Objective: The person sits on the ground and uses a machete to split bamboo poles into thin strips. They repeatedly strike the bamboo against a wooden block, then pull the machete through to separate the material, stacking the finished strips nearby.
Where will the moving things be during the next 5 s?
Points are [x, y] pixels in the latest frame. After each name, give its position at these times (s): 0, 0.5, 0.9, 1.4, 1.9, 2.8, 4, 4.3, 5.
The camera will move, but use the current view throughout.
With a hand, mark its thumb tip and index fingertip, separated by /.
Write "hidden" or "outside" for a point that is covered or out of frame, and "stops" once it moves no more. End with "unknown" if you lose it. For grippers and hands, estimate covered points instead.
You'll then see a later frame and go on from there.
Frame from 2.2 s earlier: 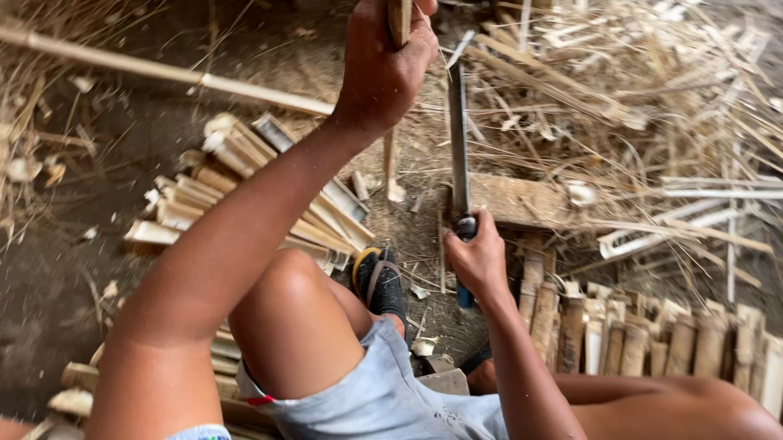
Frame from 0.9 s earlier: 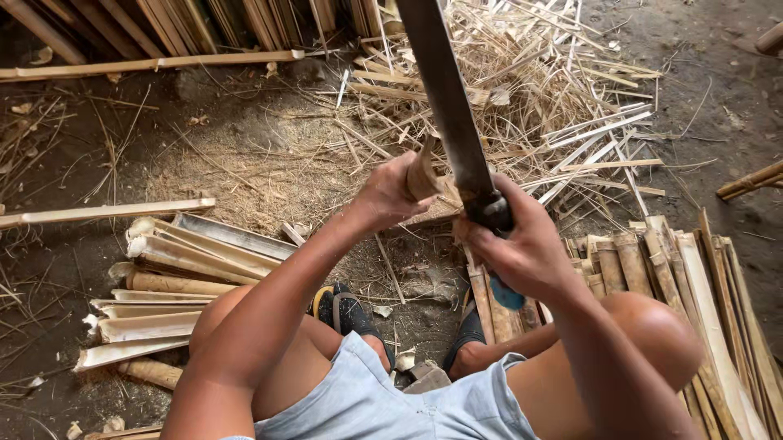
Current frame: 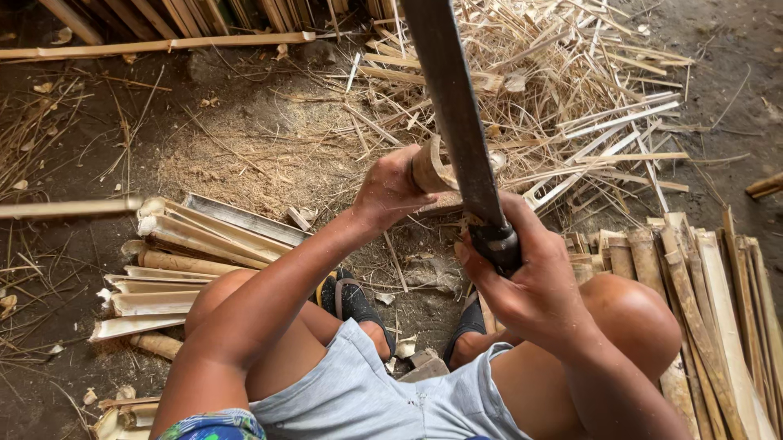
machete with blue handle: [462, 141] [486, 141] [468, 131] [473, 137] [495, 134] [406, 164] [406, 175] [430, 125] [437, 146]
split bamboo piece: [431, 171] [442, 164] [440, 158] [447, 164] [441, 154] [463, 153] [343, 102] [339, 92] [350, 83]
left hand: [445, 195]/[433, 167] [447, 170]/[432, 162] [444, 169]/[428, 165] [450, 176]/[430, 164] [411, 114]/[378, 106] [404, 107]/[380, 121] [344, 47]/[356, 57] [340, 57]/[347, 70] [357, 59]/[367, 65]
right hand: [458, 248]/[470, 211] [476, 242]/[511, 223] [475, 236]/[501, 217] [490, 248]/[518, 229] [502, 215]/[531, 200] [435, 210]/[439, 210] [405, 212]/[413, 221] [422, 180]/[432, 183] [416, 200]/[423, 200]

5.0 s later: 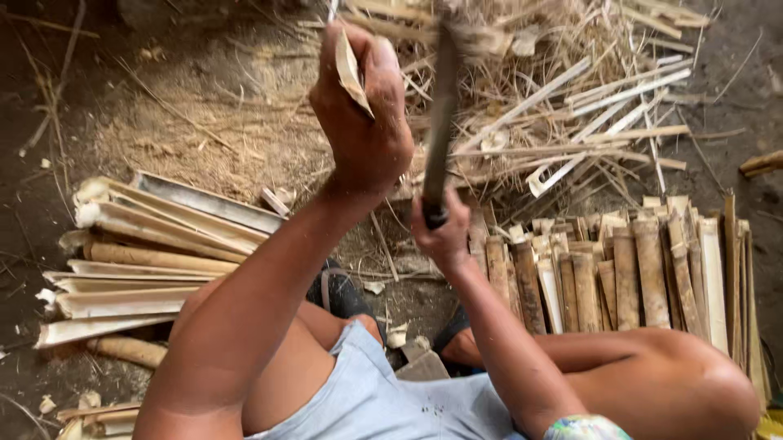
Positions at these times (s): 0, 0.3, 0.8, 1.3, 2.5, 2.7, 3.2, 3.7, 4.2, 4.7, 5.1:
machete with blue handle: [440, 141] [415, 183] [429, 194] [425, 204] [385, 184] [414, 187] [408, 205] [414, 201] [424, 198] [378, 157] [387, 166]
split bamboo piece: [362, 104] [344, 112] [334, 124] [362, 148] [358, 116] [356, 117] [358, 117] [366, 109] [377, 133] [379, 136] [328, 119]
left hand: [377, 78]/[381, 74] [355, 78]/[357, 83] [339, 84]/[351, 89] [311, 110]/[305, 109] [283, 64]/[275, 64] [277, 65]/[274, 66] [284, 73]/[277, 70] [294, 68]/[289, 66] [313, 77]/[320, 107] [323, 103]/[324, 125] [229, 56]/[251, 97]
right hand: [417, 203]/[424, 202] [419, 223]/[428, 221] [445, 238]/[448, 239] [427, 250]/[437, 244] [392, 234]/[400, 229] [411, 230]/[421, 227] [418, 242]/[430, 238] [424, 246]/[432, 245] [423, 257]/[434, 252] [399, 251]/[410, 240] [397, 234]/[408, 224]

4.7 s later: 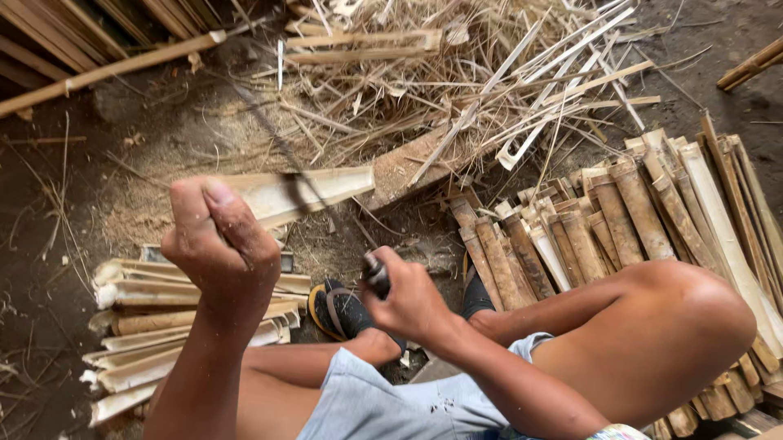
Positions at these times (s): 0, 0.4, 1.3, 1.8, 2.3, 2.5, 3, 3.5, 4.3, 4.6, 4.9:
machete with blue handle: [321, 198] [346, 194] [407, 197] [360, 197] [398, 195] [352, 190] [348, 197] [401, 191] [357, 183] [357, 177] [352, 183]
split bamboo piece: [288, 196] [248, 184] [278, 177] [312, 204] [290, 187] [293, 180] [309, 191] [306, 194] [315, 183] [314, 180] [292, 170]
left hand: [213, 186]/[229, 201] [124, 160]/[163, 188] [189, 154]/[205, 170] [264, 185]/[270, 202] [201, 159]/[220, 195] [211, 148]/[230, 179] [277, 184]/[264, 195] [253, 163]/[253, 180] [303, 170]/[283, 166] [305, 168]/[280, 166] [257, 138]/[237, 140]
right hand: [364, 284]/[373, 269] [373, 258]/[382, 245] [423, 247]/[430, 242] [398, 277]/[405, 269] [415, 234]/[421, 227] [397, 259]/[402, 243] [426, 284]/[427, 262] [430, 241]/[430, 236] [388, 275]/[399, 270] [401, 265]/[410, 261] [402, 266]/[408, 259]

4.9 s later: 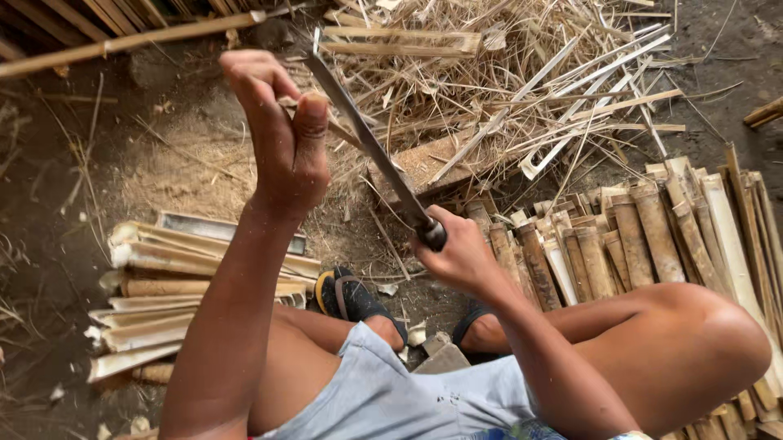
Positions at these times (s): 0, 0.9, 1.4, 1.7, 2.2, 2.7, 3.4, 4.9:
machete with blue handle: [380, 159] [408, 167] [406, 169] [407, 175] [426, 192] [443, 197] [414, 179] [386, 198]
split bamboo piece: [336, 128] [351, 126] [342, 123] [327, 122] [361, 207] [331, 116] [324, 126] [313, 127]
left hand: [311, 91]/[289, 95] [345, 70]/[315, 73] [344, 58]/[321, 74] [291, 41]/[270, 60] [372, 158]/[376, 169] [377, 139]/[382, 119] [214, 84]/[263, 104] [221, 83]/[250, 91]
right hand: [420, 244]/[426, 238] [423, 248]/[432, 242] [408, 232]/[417, 230] [420, 234]/[426, 229] [429, 238]/[436, 241] [440, 235]/[451, 218] [418, 222]/[424, 212] [396, 241]/[401, 228]

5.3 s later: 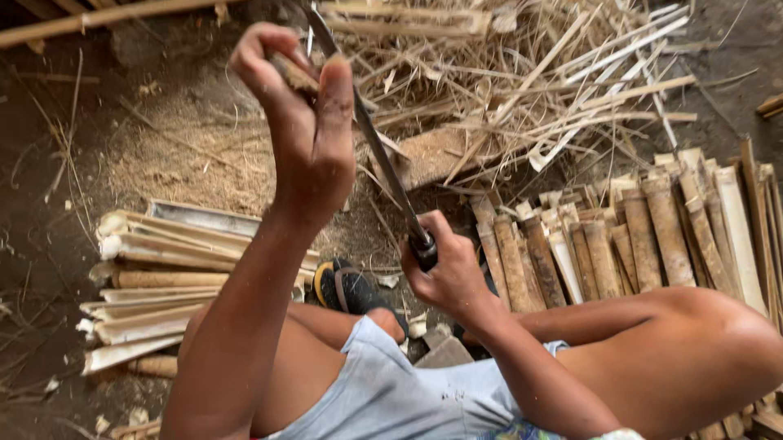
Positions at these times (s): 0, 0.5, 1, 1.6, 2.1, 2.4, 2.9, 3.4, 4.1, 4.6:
machete with blue handle: [380, 153] [397, 147] [398, 167] [388, 153] [374, 170] [421, 185] [705, 152] [724, 296] [559, 142] [295, 246]
split bamboo piece: [343, 112] [341, 102] [311, 119] [334, 143] [332, 126] [310, 123] [433, 67] [714, 262] hidden hidden
left hand: [327, 74]/[293, 62] [343, 55]/[295, 54] [283, 90]/[283, 46] [304, 71]/[322, 110] [254, 53]/[295, 74] [221, 47]/[245, 43] [416, 31]/[437, 50] [697, 231]/[689, 233] [431, 143]/[431, 144] [241, 263]/[250, 252]
right hand: [407, 253]/[418, 240] [413, 244]/[423, 235] [419, 244]/[429, 236] [426, 259]/[436, 247] [400, 252]/[409, 239] [432, 230]/[438, 214] [742, 262]/[766, 219] [686, 328]/[704, 335] [603, 211]/[616, 188] [320, 280]/[325, 270]

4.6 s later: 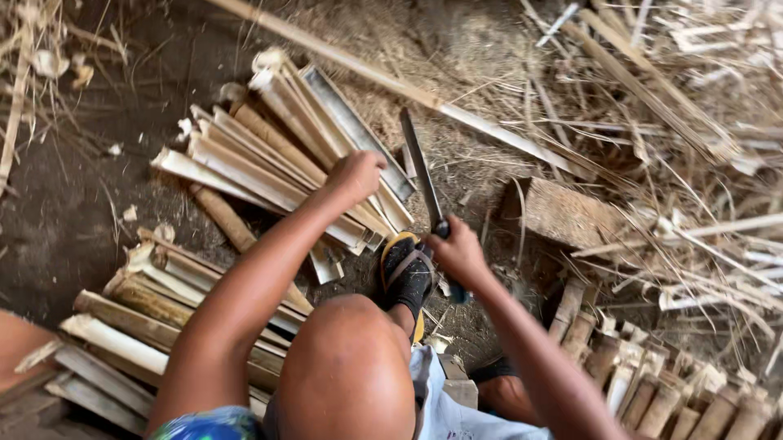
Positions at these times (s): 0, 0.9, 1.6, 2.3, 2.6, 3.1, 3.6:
machete with blue handle: [429, 196] [512, 213] [649, 241] [556, 257] [759, 261] [754, 308] [748, 318]
split bamboo piece: hidden [452, 105] [606, 203] [625, 210] [610, 255] [625, 269] [624, 269]
left hand: [373, 171]/[384, 168] [481, 91]/[483, 75] [610, 202]/[622, 201] [629, 228]/[639, 217] [617, 292]/[611, 262] [618, 304]/[626, 270] [621, 300]/[624, 271]
right hand: [428, 238]/[434, 234] [482, 255]/[491, 259] [574, 293]/[591, 296] [539, 282]/[553, 278] [667, 360]/[687, 335] [661, 403]/[680, 366] [664, 402]/[679, 372]

